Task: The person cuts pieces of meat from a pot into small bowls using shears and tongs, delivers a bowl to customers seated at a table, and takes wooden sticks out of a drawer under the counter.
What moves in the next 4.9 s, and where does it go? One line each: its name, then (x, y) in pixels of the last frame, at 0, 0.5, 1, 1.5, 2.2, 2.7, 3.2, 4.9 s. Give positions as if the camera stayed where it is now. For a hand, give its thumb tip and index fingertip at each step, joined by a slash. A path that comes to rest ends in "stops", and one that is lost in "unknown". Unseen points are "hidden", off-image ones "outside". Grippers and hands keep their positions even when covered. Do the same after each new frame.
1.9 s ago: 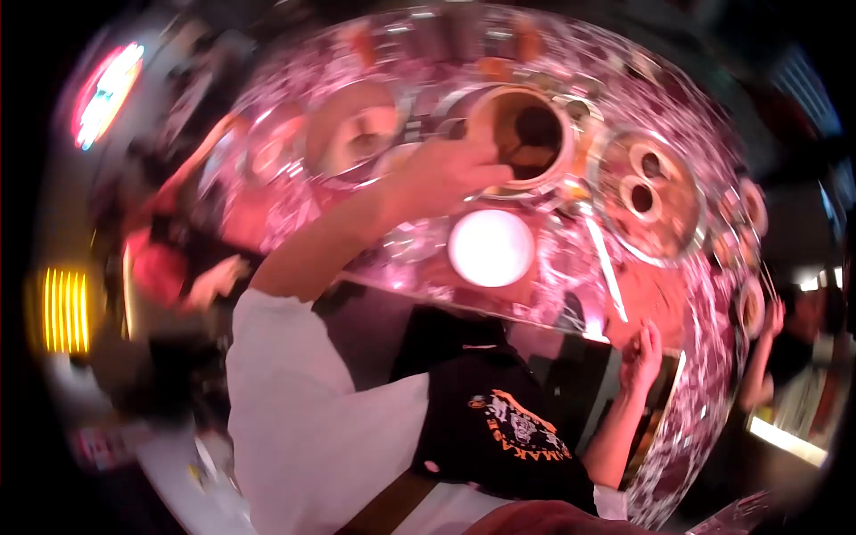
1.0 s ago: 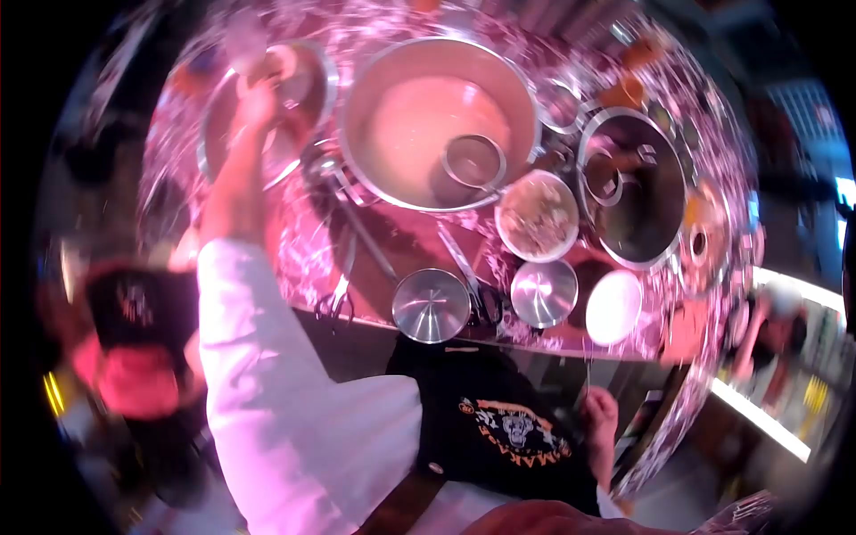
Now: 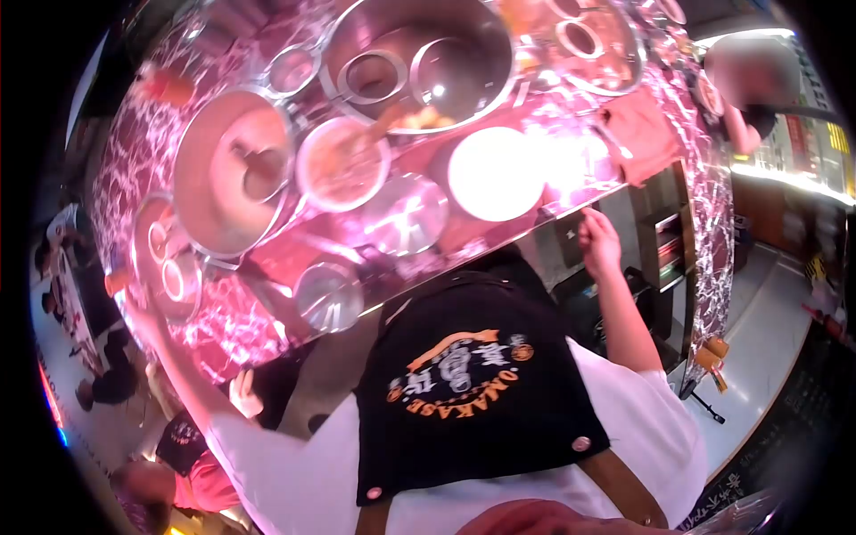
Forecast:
left hand: (148, 282)/(132, 279) (451, 300)/(441, 288) (471, 310)/(461, 302) (499, 236)/(487, 220) (486, 232)/(482, 229) (496, 321)/(495, 318) (551, 466)/(551, 463) (382, 449)/(382, 445)
right hand: (589, 215)/(582, 210) (619, 116)/(616, 113) (623, 106)/(620, 100) (633, 126)/(633, 123) (635, 140)/(640, 129) (631, 219)/(620, 203) (503, 253)/(493, 244) (468, 319)/(464, 312)

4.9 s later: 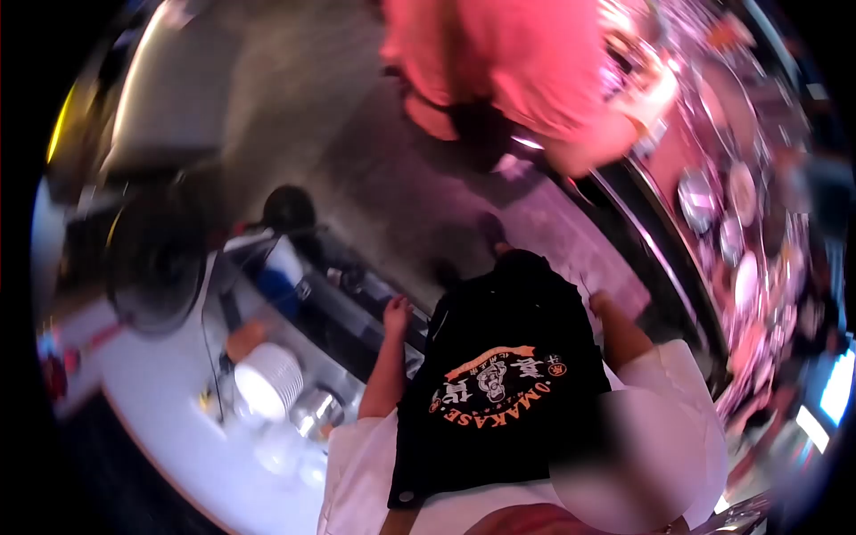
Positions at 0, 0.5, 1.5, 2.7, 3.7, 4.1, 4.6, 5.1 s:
thin metal tongs: (584, 285) (612, 353) (650, 314) (646, 286) (628, 309) (623, 307) (641, 289) (649, 337)
left hand: (405, 296)/(404, 294) (445, 263)/(442, 264) (716, 275)/(720, 272) (713, 270)/(721, 267) unknown
right hand: (587, 307)/(588, 300) (606, 365)/(605, 363) (641, 317)/(640, 315) (640, 284)/(639, 286) (619, 310)/(617, 309) (615, 304)/(612, 303) (640, 284)/(637, 283) (646, 343)/(640, 348)

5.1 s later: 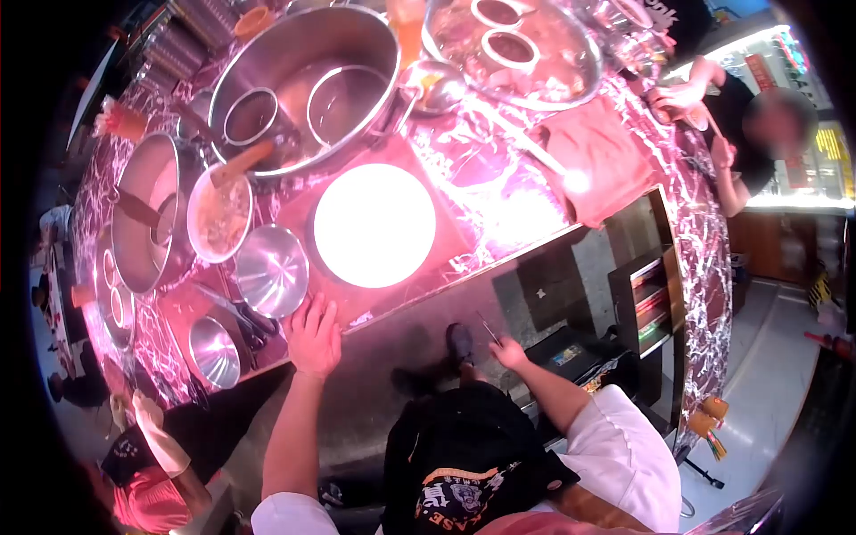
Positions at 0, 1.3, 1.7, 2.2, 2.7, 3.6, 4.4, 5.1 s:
small steel bowl: (214, 352) (214, 352) (218, 344) (219, 344) (593, 151) stops
black-handled shears: (241, 316) (233, 307) (242, 287) (410, 316) (611, 96) (580, 64) (579, 24) (525, 3)
thin metal tongs: (490, 330) hidden hidden hidden hidden outside outside (450, 6)
left hand: (335, 328)/(331, 304) (254, 419)/(259, 407) (230, 370)/(232, 366) (213, 374)/(219, 378) (567, 146)/(553, 154) outside (453, 4)/(446, 4) (450, 13)/(443, 14)
right hand: (490, 345)/(496, 349) (256, 366)/(247, 353) (246, 324)/(251, 314) (431, 334)/(423, 317) (635, 117)/(639, 109) (602, 60)/(607, 56) (603, 21)/(604, 16) outside

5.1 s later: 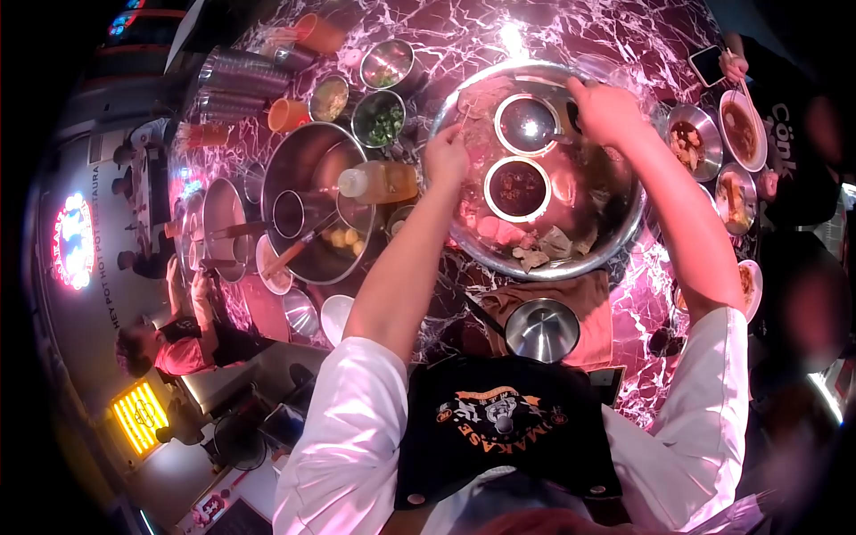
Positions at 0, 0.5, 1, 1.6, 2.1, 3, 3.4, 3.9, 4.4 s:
black-handled shears: (572, 114) (576, 110) (569, 112) (561, 92) (540, 89) (538, 99) (532, 120) (570, 365) (549, 396)
thin metal tongs: (465, 118) (472, 111) (480, 103) (473, 107) (469, 119) (446, 112) (446, 118) (503, 324) (505, 348)
left hand: (459, 135)/(457, 127) (459, 143)/(464, 129) (480, 123)/(483, 117) (461, 129)/(466, 120) (460, 138)/(465, 129) (441, 129)/(445, 121) (440, 138)/(444, 130) (480, 337)/(493, 332) (491, 357)/(502, 353)
right hand: (588, 118)/(582, 90) (591, 106)/(581, 83) (591, 113)/(582, 93) (591, 116)/(583, 79) (569, 107)/(550, 74) (571, 122)/(556, 91) (567, 149)/(560, 116) (578, 401)/(599, 371) (550, 425)/(575, 405)

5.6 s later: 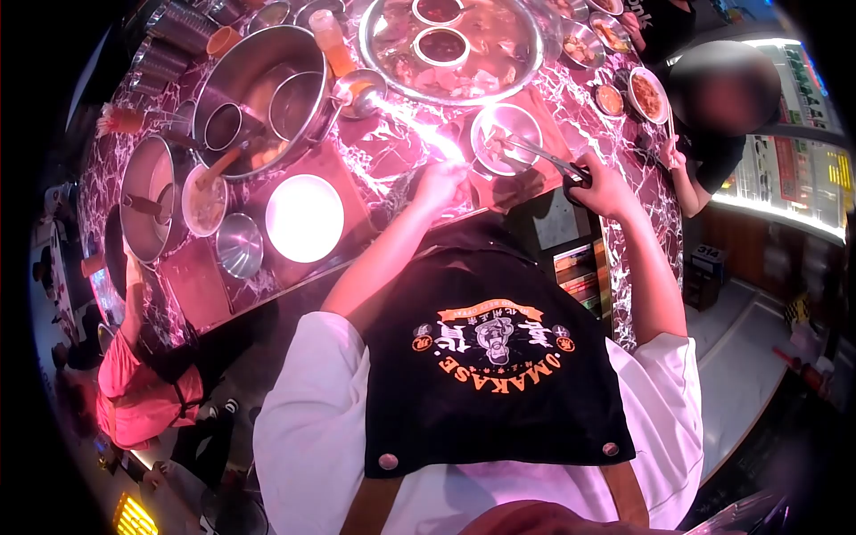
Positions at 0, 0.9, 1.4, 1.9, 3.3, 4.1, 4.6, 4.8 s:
small steel bowl: (506, 139) (506, 139) (506, 139) (506, 139) outside (518, 139) stops
black-handled shears: (551, 160) (558, 169) (546, 171) (545, 128) (537, 124) stops
thin metal tongs: (476, 156) (481, 155) (475, 162) (422, 169) (426, 143) (428, 153) (430, 161) hidden
left hand: (464, 174)/(471, 168) (468, 172)/(474, 167) (459, 175)/(461, 166) (417, 196)/(420, 190) (420, 154)/(425, 155) (430, 156)/(428, 157) (425, 178)/(425, 177) (426, 170)/(424, 170)
right hand: (575, 192)/(582, 166) (577, 200)/(586, 174) (567, 193)/(566, 177) (564, 147)/(564, 125) (588, 2)/(597, 5) (567, 216)/(560, 217) (571, 306)/(569, 309) (580, 317)/(576, 319)

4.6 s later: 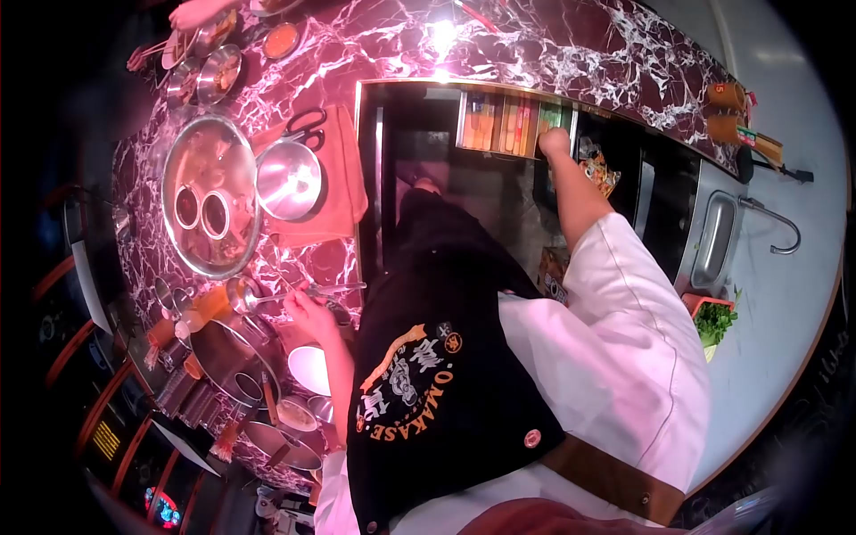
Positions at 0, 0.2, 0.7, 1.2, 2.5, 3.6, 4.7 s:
black-handled shears: (292, 134) (292, 134) (292, 134) hidden (229, 132) (175, 188) (165, 195)
thin metal tongs: (285, 284) hidden hidden hidden (180, 240) stops
green paper-wrapped stick packet: (550, 120) (560, 121) (784, 157) hidden hidden hidden hidden
left hand: (298, 293)/(300, 288) (290, 292)/(292, 289) (327, 306)/(331, 303) (316, 320)/(316, 317) (189, 245)/(189, 243) stops
right hand: (543, 136)/(547, 137) (557, 137)/(560, 140) (802, 173)/(803, 178) (747, 92)/(756, 96) (227, 133)/(216, 123) (169, 183)/(160, 185) (155, 187)/(149, 195)

